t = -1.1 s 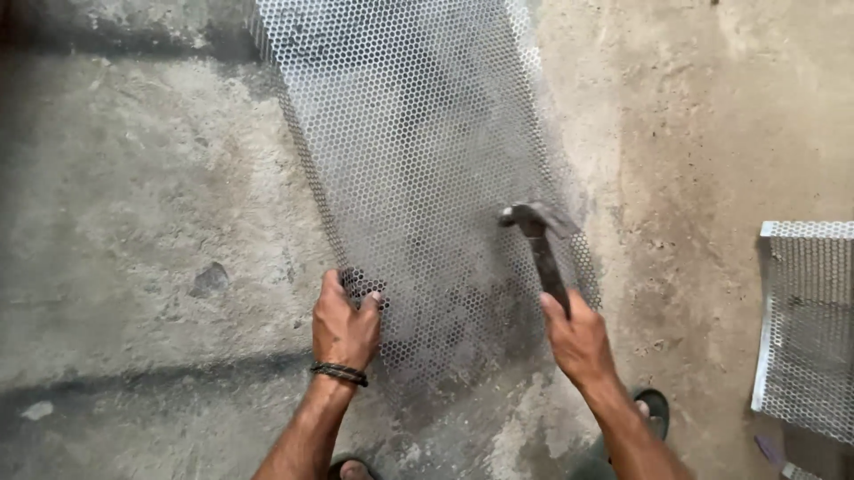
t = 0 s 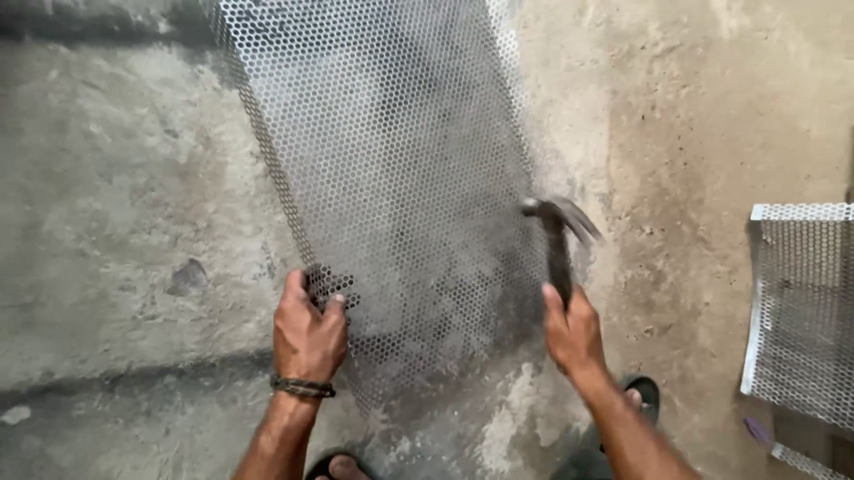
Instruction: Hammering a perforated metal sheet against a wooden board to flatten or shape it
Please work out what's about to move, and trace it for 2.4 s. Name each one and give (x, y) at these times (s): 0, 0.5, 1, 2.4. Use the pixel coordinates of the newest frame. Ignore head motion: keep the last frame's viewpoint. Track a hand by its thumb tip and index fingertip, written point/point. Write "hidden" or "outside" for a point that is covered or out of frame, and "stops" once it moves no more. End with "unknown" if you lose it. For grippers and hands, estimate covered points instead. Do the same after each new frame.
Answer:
claw hammer with dark handle: (556, 248) (519, 119) (506, 54) (554, 287)
left hand: (336, 296)/(322, 272) (333, 303)/(322, 281) (336, 301)/(324, 278) (351, 308)/(326, 268)
right hand: (550, 290)/(554, 295) (517, 154)/(523, 173) (502, 89)/(508, 109) (552, 325)/(553, 337)

